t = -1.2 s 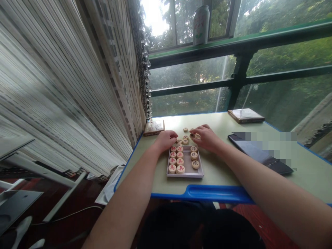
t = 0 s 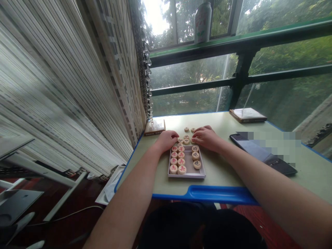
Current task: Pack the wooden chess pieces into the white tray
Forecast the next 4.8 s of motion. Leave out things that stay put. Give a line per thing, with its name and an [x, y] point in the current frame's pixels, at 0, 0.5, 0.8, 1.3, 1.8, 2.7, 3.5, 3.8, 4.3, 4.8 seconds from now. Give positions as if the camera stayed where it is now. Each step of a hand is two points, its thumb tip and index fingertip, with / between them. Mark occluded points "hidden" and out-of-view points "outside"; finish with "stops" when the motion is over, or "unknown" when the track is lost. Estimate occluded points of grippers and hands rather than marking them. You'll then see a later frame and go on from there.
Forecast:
round wooden chess piece with black character: [194, 139] [188, 135] [188, 136] [187, 136] [188, 136] [189, 137] [190, 136] [190, 137] [189, 137] [194, 145]
left hand: [177, 139]/[179, 138] [185, 135]/[184, 135] [189, 137]/[189, 138] [185, 138]/[186, 137] [187, 138]/[187, 136] [186, 136]/[187, 136] [189, 137]/[188, 135] [189, 139]/[189, 137] [189, 139]/[189, 137] [183, 133]/[181, 133]
right hand: [192, 139]/[193, 140] [189, 136]/[190, 135] [190, 138]/[191, 138] [192, 140]/[187, 137] [189, 141]/[188, 136] [191, 141]/[190, 136] [191, 141]/[190, 135] [191, 141]/[189, 137] [191, 142]/[189, 138] [196, 152]/[194, 146]

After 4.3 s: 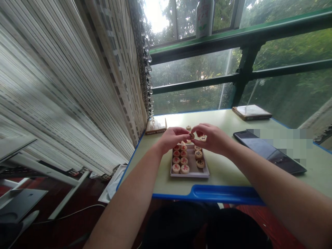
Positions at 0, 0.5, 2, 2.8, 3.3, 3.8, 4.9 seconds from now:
round wooden chess piece with black character: [192, 136] [197, 143] [202, 161] stops
left hand: [192, 137]/[192, 135] [186, 131]/[184, 132] [200, 166]/[197, 165] [198, 165]/[195, 165] [200, 165]/[195, 165] [187, 136]/[183, 145] [175, 136]/[178, 135]
right hand: [193, 140]/[192, 136] [199, 150]/[197, 144] [202, 167]/[201, 161] [203, 166]/[203, 162] [204, 165]/[202, 162] [206, 162]/[204, 159] [211, 151]/[210, 151]

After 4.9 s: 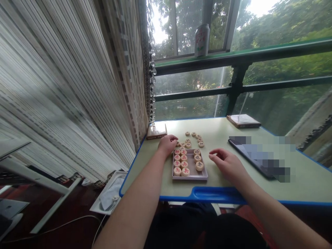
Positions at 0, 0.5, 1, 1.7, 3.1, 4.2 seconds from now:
round wooden chess piece with black character: [201, 145] [201, 145] [199, 141] stops
left hand: [175, 142]/[178, 140] [181, 144]/[180, 143] [180, 147]/[181, 140] [179, 143]/[180, 141] stops
right hand: [209, 155]/[208, 155] [199, 137]/[198, 134] [201, 144]/[194, 140] [198, 144]/[189, 144] [197, 140]/[194, 135] [195, 143]/[193, 139]

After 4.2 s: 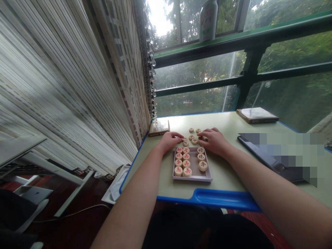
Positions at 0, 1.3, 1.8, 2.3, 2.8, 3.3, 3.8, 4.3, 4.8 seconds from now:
round wooden chess piece with black character: [201, 139] [194, 136] [194, 136] [195, 135] [193, 134] [194, 136] [195, 138] [197, 139] [200, 146]
left hand: [183, 140]/[184, 138] [193, 137]/[193, 137] [194, 138]/[194, 137] [194, 139]/[194, 133] [194, 138]/[194, 134] [194, 140]/[193, 135] [194, 143]/[194, 137] [195, 144]/[195, 138] [196, 148]/[197, 141]
right hand: [199, 141]/[197, 136] [194, 142]/[192, 135] [194, 141]/[193, 136] [195, 140]/[192, 134] [196, 138]/[195, 134] [195, 140]/[195, 136] [196, 142]/[196, 139] [197, 143]/[197, 139] [200, 152]/[201, 148]

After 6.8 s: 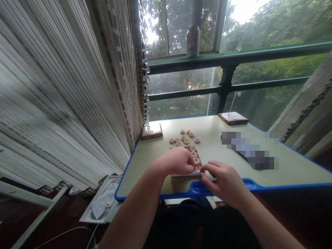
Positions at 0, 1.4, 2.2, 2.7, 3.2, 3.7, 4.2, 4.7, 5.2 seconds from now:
left hand: [192, 169]/[195, 173] [191, 163]/[195, 168] [188, 159]/[192, 165] [178, 138]/[182, 139] [170, 131]/[174, 136] [167, 129]/[173, 137] [175, 130]/[176, 137] [177, 132]/[177, 140] [179, 133]/[178, 141]
right hand: [204, 174]/[201, 175] [202, 172]/[201, 172] [205, 171]/[203, 171] [208, 167]/[205, 170] [208, 166]/[205, 169] [200, 146]/[195, 142] [202, 137]/[194, 135] [191, 152]/[187, 155] [194, 148]/[188, 150]

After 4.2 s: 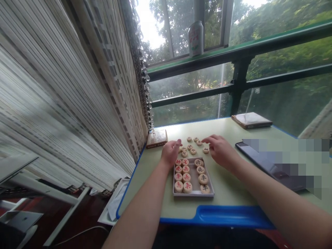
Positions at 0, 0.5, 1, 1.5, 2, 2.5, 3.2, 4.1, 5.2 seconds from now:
left hand: [179, 140]/[182, 146] [182, 142]/[183, 149] [184, 143]/[184, 150] [186, 144]/[184, 153] [186, 144]/[185, 151] [186, 144]/[185, 152] [187, 144]/[186, 152] [183, 146]/[190, 149] [184, 145]/[189, 151]
right hand: [211, 146]/[202, 143] [198, 166]/[194, 169] [202, 161]/[195, 163] [203, 162]/[195, 166] [203, 163]/[197, 169] [205, 171]/[200, 180] [201, 181]/[201, 181] [205, 150]/[203, 145] [202, 152]/[197, 152]

